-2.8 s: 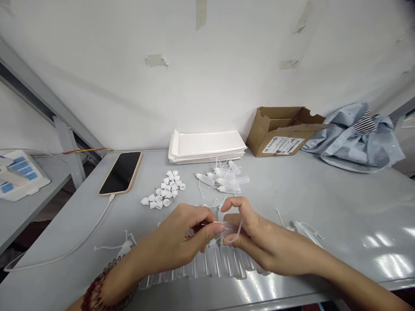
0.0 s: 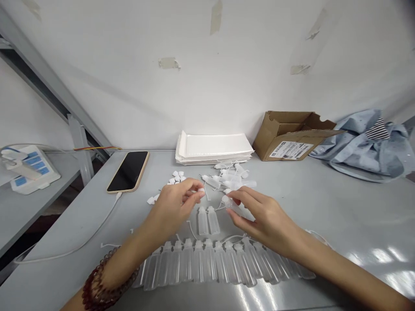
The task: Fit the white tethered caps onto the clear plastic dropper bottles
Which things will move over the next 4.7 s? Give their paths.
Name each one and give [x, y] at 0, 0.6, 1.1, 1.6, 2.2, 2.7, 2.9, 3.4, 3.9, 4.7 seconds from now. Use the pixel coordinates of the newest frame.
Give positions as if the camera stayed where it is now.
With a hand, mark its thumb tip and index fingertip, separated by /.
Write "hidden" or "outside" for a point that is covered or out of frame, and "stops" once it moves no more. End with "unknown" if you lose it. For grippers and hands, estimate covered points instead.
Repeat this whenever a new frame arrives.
clear dropper bottle: [239, 208] [233, 214] [234, 212] [236, 214] [234, 213] [236, 214] [234, 215] [237, 219] [243, 229] [249, 232]
white pointed cap: [202, 191] [217, 200] [220, 205] [222, 211] [225, 209] [224, 213] [224, 214] [224, 218] [228, 227] [229, 225]
left hand: [203, 191]/[205, 193] [220, 202]/[221, 197] [223, 206]/[222, 206] [226, 212]/[221, 212] [227, 208]/[215, 230] [230, 208]/[216, 232] [227, 205]/[216, 237] [224, 222]/[222, 229] [216, 228]/[233, 225] [231, 239]/[232, 222]
right hand: [232, 209]/[226, 199] [230, 219]/[222, 208] [231, 220]/[225, 208] [233, 218]/[230, 213] [243, 222]/[235, 225] [250, 231]/[241, 238] [251, 234]/[235, 233] [237, 218]/[253, 225] [236, 226]/[251, 216] [238, 223]/[251, 211]

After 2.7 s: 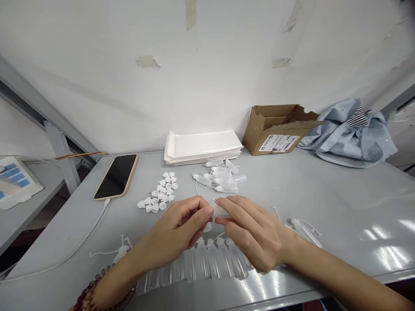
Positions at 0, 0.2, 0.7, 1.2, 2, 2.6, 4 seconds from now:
clear dropper bottle: [220, 212] [219, 212] [224, 215] [229, 226] [233, 227] [229, 228] [222, 233]
white pointed cap: [212, 211] [212, 212] [212, 216] [214, 224] [215, 223] [216, 223] hidden
left hand: [215, 206]/[204, 231] [213, 203]/[204, 235] [211, 220]/[210, 227] [204, 227]/[220, 222] [218, 236]/[219, 219] [216, 222]/[207, 226] [212, 219]/[202, 236]
right hand: [234, 227]/[227, 234] [235, 229]/[221, 230] [223, 214]/[239, 220] [220, 223]/[237, 211] [222, 220]/[237, 207] [217, 218]/[235, 209] [218, 237]/[226, 246]

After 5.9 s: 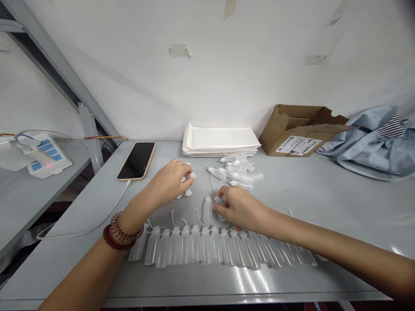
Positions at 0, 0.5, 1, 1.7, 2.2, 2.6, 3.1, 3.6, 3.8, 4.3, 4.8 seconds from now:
clear dropper bottle: [220, 209] [218, 205] [229, 191] [238, 201] [244, 205] [240, 205] [254, 222] [235, 207] [239, 204] [246, 209] [235, 168]
white pointed cap: [193, 175] [195, 173] [217, 190] [225, 200] [231, 199] [227, 201] [234, 215] [230, 204] [229, 200] [231, 204] hidden
left hand: [192, 177]/[192, 178] [195, 175]/[194, 177] [220, 196]/[218, 196] [227, 205]/[225, 209] [234, 203]/[230, 205] [234, 205]/[222, 212] [237, 217]/[232, 219] [231, 194]/[214, 219] [235, 201]/[225, 213] [232, 205]/[225, 203] [188, 187]/[183, 190]
right hand: [217, 206]/[218, 203] [219, 206]/[220, 206] [235, 195]/[227, 189] [246, 205]/[242, 202] [244, 198]/[245, 197] [243, 200]/[243, 201] [244, 205]/[243, 210] [242, 211]/[235, 213] [243, 209]/[236, 214] [239, 204]/[249, 221] [227, 178]/[228, 172]

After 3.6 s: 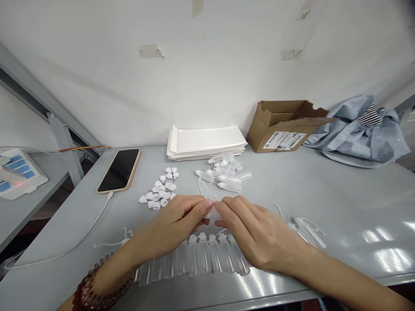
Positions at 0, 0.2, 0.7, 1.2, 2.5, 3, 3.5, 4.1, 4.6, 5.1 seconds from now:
clear dropper bottle: [217, 213] [222, 209] [227, 214] [220, 170] hidden hidden hidden hidden hidden hidden
clear dropper bottle: [193, 218] [193, 218] [193, 218] [193, 218] [215, 206] [220, 217] [227, 215] [227, 217] [232, 226] [230, 224]
white pointed cap: hidden hidden hidden [173, 186] [202, 204] [208, 214] [216, 210] [214, 214] [223, 221] [219, 222]
left hand: [212, 200]/[196, 228] [216, 207]/[208, 221] [212, 212]/[207, 210] [173, 194]/[169, 198] [205, 211]/[201, 211] [211, 219]/[210, 223] [219, 215]/[214, 212] [216, 217]/[211, 228] [219, 222]/[209, 236] [222, 227]/[214, 246]
right hand: [224, 217]/[218, 219] [224, 215]/[220, 220] [219, 210]/[231, 227] [213, 181]/[214, 174] [219, 209]/[210, 203] [229, 216]/[212, 213] [223, 213]/[223, 205] [225, 221]/[226, 216] [225, 229]/[234, 226] [231, 229]/[238, 233]

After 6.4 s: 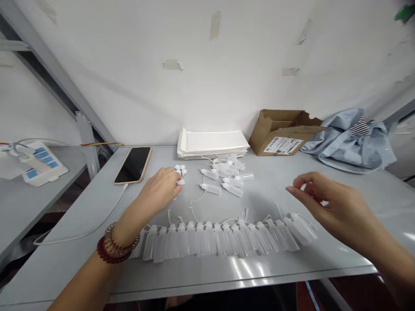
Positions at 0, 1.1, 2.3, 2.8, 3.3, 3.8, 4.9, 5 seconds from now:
clear dropper bottle: [305, 226] [312, 222] [240, 194] [245, 202] [248, 207] stops
white pointed cap: [181, 181] [182, 178] [224, 198] [227, 203] [233, 203] [232, 205] stops
left hand: [181, 183]/[181, 185] [188, 180]/[182, 183] [231, 201]/[229, 207] [229, 207]/[231, 211] [240, 200]/[242, 205] [241, 207]/[242, 204] [240, 205]/[234, 221] [239, 205]/[234, 216]
right hand: [289, 188]/[295, 192] [297, 217]/[294, 214] [249, 201]/[241, 198] [245, 205]/[242, 201] [246, 196]/[246, 198] [247, 195]/[246, 197] [246, 209]/[246, 201] [245, 205]/[243, 194]

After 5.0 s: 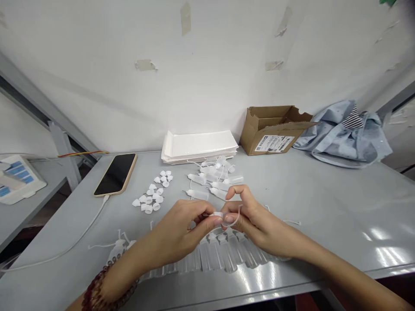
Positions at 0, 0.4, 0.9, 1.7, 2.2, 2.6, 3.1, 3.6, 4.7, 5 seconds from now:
clear dropper bottle: [229, 218] [201, 188] stops
clear dropper bottle: [290, 238] [290, 238] [290, 238] [292, 234] [283, 226] [279, 220] [250, 202] [230, 222] [237, 221] [238, 226]
white pointed cap: [217, 214] [192, 184] stops
white pointed cap: hidden hidden hidden [169, 188] [169, 187] [168, 187] [198, 208] [216, 220] [221, 218] [224, 222]
left hand: [219, 216]/[217, 228] [193, 185]/[190, 181] [163, 183]/[166, 182] [168, 190]/[169, 188] [169, 189]/[168, 188] [171, 188]/[168, 188] [199, 213]/[194, 214] [219, 226]/[215, 231] [223, 221]/[227, 223] [209, 225]/[232, 236]
right hand: [228, 214]/[226, 203] [253, 188]/[258, 193] [279, 210]/[287, 217] [294, 231]/[294, 229] [284, 225]/[272, 216] [280, 219]/[276, 218] [248, 206]/[244, 199] [232, 230]/[218, 221] [232, 225]/[231, 217] [233, 224]/[231, 216]

